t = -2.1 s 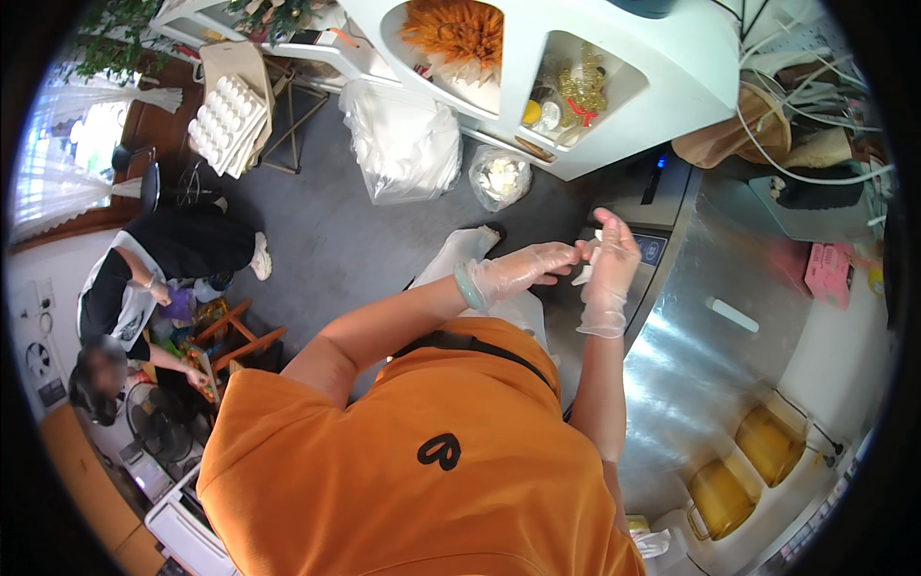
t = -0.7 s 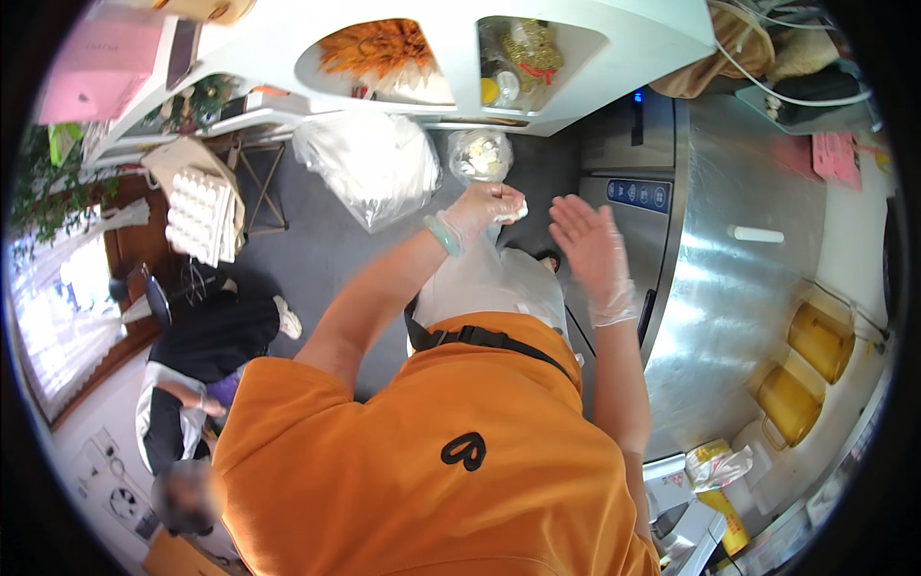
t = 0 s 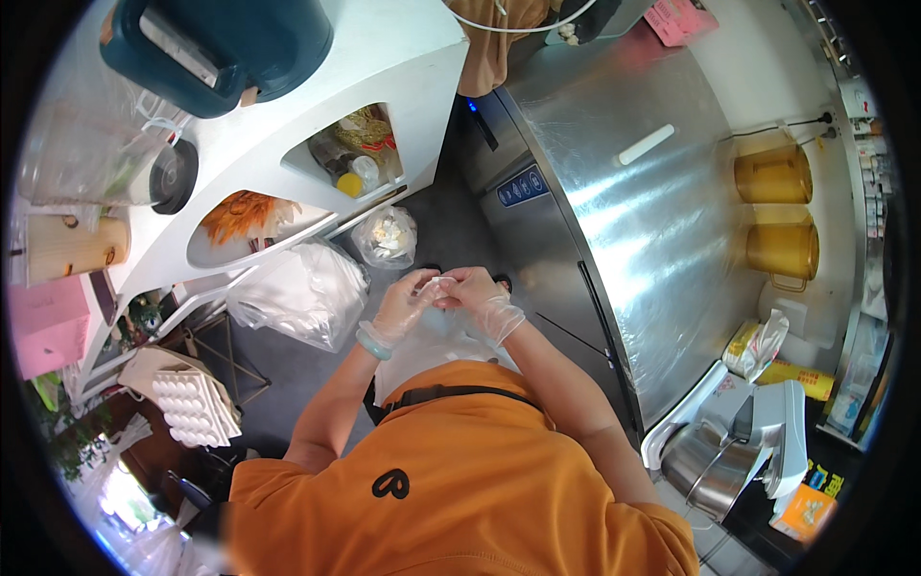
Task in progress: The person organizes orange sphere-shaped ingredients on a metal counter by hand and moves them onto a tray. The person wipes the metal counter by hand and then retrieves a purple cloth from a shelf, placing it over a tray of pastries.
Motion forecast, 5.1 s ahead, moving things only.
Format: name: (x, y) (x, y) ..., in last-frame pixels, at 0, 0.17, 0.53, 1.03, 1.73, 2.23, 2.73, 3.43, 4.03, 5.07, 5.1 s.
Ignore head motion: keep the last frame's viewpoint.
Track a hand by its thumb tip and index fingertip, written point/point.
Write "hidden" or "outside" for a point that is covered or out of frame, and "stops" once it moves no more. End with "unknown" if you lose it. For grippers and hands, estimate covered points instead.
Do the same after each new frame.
white rolling pin: (645, 145) (645, 145) (645, 145) (645, 145) (645, 145) (645, 142) (698, 169) (682, 201) (692, 293) (699, 307) (699, 307)
crumpled white tissue: (436, 285) (437, 288) (463, 276) (499, 248) hidden hidden hidden hidden hidden hidden hidden
left hand: (437, 288)/(437, 278) (444, 295)/(449, 290) (471, 290)/(472, 274) (498, 263)/(498, 257) (561, 223)/(551, 224) (621, 165)/(609, 148) (646, 216)/(637, 203) (648, 247)/(632, 254) (582, 220)/(577, 244) (494, 242)/(508, 259) (492, 242)/(506, 259)
right hand: (438, 281)/(433, 284) (438, 283)/(439, 289) (466, 269)/(462, 277) (513, 251)/(507, 240) (597, 209)/(605, 185) (651, 259)/(655, 242) (660, 189)/(660, 182) (670, 210)/(642, 211) (679, 303)/(679, 315) (577, 188)/(601, 170) (572, 190)/(595, 171)

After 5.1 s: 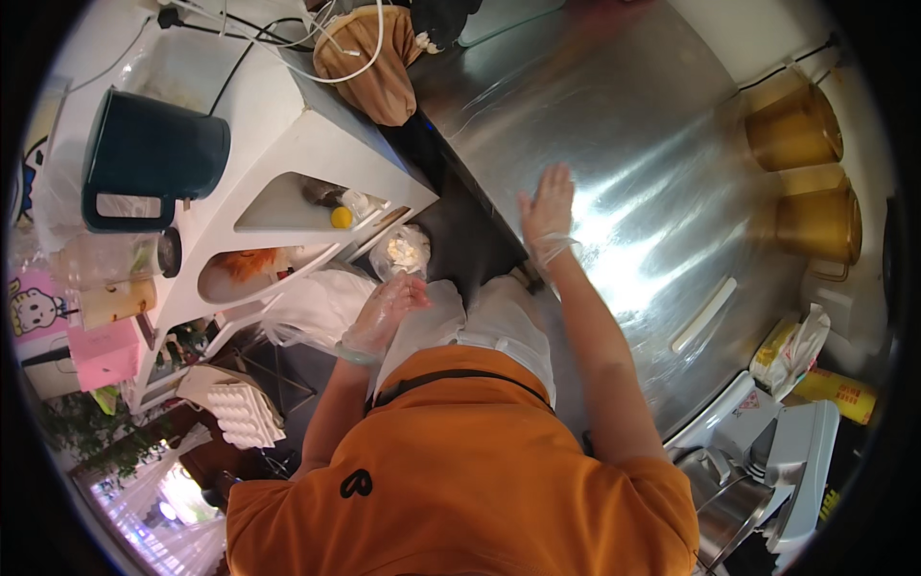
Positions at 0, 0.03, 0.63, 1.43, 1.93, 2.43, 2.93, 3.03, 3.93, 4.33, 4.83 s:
stainless steel fridge door: hidden hidden (565, 335) (565, 335) (565, 335) (565, 335) (565, 335) (565, 335) (615, 399) (610, 404) (580, 465)
left hand: (399, 272)/(420, 286) (398, 273)/(419, 286) (429, 227)/(462, 221) (373, 290)/(398, 276) (370, 296)/(396, 282) (321, 313)/(348, 304) (302, 319)/(325, 312) (316, 305)/(341, 299) (483, 417)/(491, 418) (488, 399)/(494, 401) (551, 401)/(547, 402)
right hand: (526, 193)/(553, 167) (520, 196)/(544, 169) (424, 252)/(430, 221) (645, 104)/(666, 105) (504, 168)/(489, 145) (398, 280)/(410, 284) (385, 281)/(379, 278) (424, 275)/(387, 279) (588, 372)/(603, 372) (566, 389)/(582, 390) (506, 518)/(513, 517)

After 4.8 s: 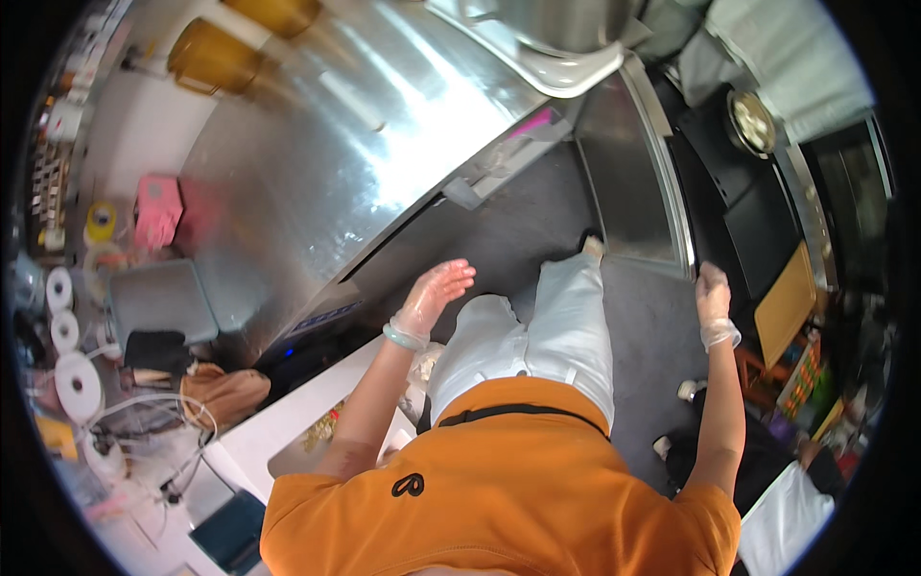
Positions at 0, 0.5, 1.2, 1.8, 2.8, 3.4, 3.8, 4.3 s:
purple cloth: (532, 122) (532, 122) (532, 122) (522, 116) (541, 115) (542, 127) (567, 138) (579, 186)
left hand: (445, 267)/(465, 265) (527, 207)/(532, 214) (445, 167)/(452, 166) (446, 166)/(446, 160) (422, 156)/(425, 154) (427, 163)/(436, 163) (438, 164)/(452, 165) (467, 195)/(485, 195)
right hand: (699, 281)/(699, 271) (620, 237)/(618, 229) (538, 138)/(531, 140) (532, 112)/(528, 117) (546, 161)/(541, 154) (561, 121)/(558, 122) (589, 158)/(588, 154) (607, 258)/(607, 254)

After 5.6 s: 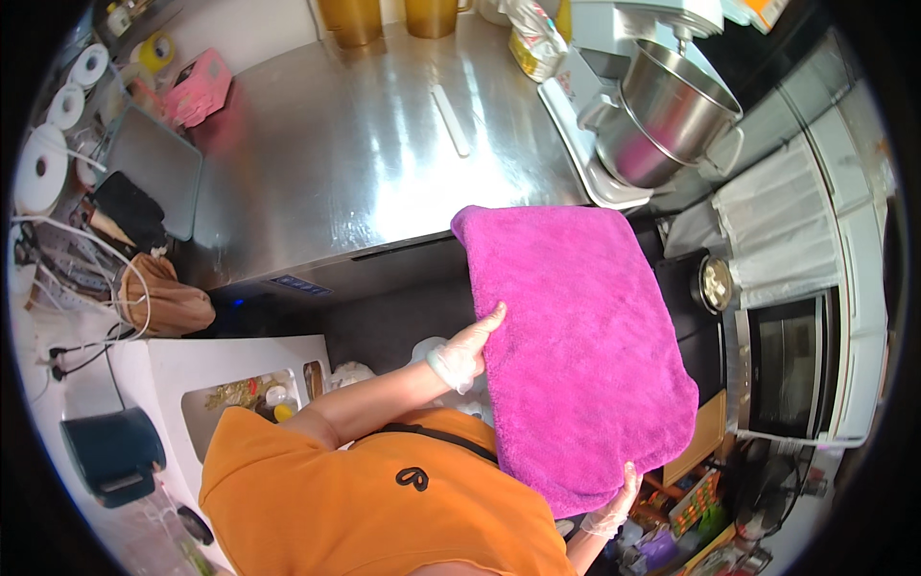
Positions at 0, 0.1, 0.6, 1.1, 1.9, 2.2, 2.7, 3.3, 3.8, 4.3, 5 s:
white rolling pin: (450, 120) (450, 120) (450, 120) (450, 113) (289, 135) (286, 124) stops
purple cloth: (576, 346) (564, 323) (555, 286) (543, 277) (482, 152) (474, 145) (471, 133) (466, 102) (468, 110) (464, 91) (485, 103)
left hand: (506, 304)/(523, 311) (489, 284)/(506, 290) (466, 262)/(481, 271) (466, 138)/(444, 131) (295, 152)/(283, 146) (314, 145)/(299, 126) (405, 183)/(395, 148) (454, 150)/(459, 139) (447, 171)/(449, 170) (524, 122)/(522, 119) (507, 158)/(510, 162)
right hand: (628, 465)/(634, 448) (624, 439)/(631, 420) (622, 384)/(624, 369) (605, 379)/(608, 367) (525, 229)/(529, 228) (537, 223)/(544, 223) (543, 210)/(543, 216) (572, 127)/(583, 130) (562, 171)/(563, 155) (538, 122)/(551, 94) (607, 179)/(599, 163)

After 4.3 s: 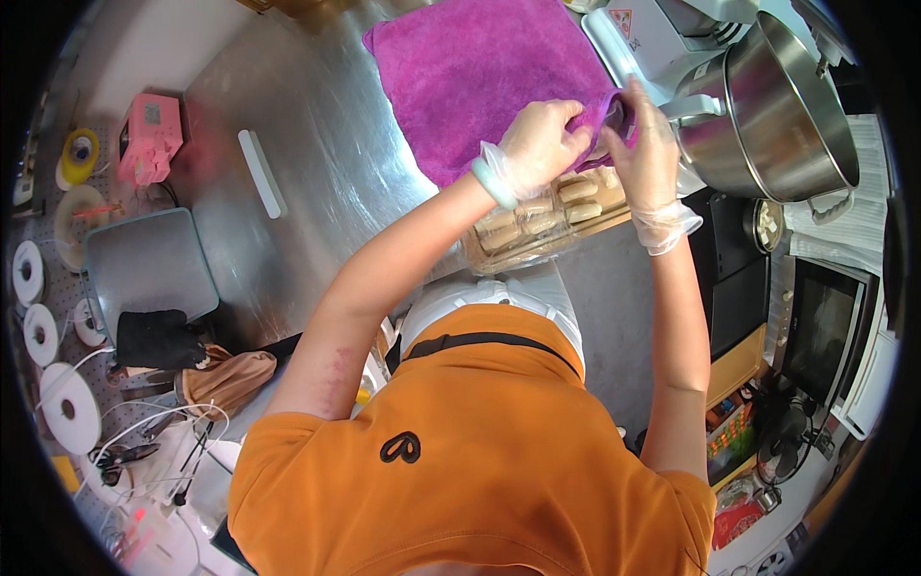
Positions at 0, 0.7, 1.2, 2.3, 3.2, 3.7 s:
purple cloth: (489, 84) (524, 98) (512, 97) (513, 119) (464, 42) (467, 39)
left hand: (589, 136)/(582, 119) (570, 206)/(572, 200) (590, 206)/(569, 165) (487, 257)/(490, 242) (402, 137)/(388, 144) (394, 112)/(392, 114)
right hand: (608, 132)/(628, 91) (691, 209)/(684, 188) (686, 140)/(676, 125) (700, 178)/(685, 163) (596, 44)/(606, 45) (595, 31)/(596, 32)

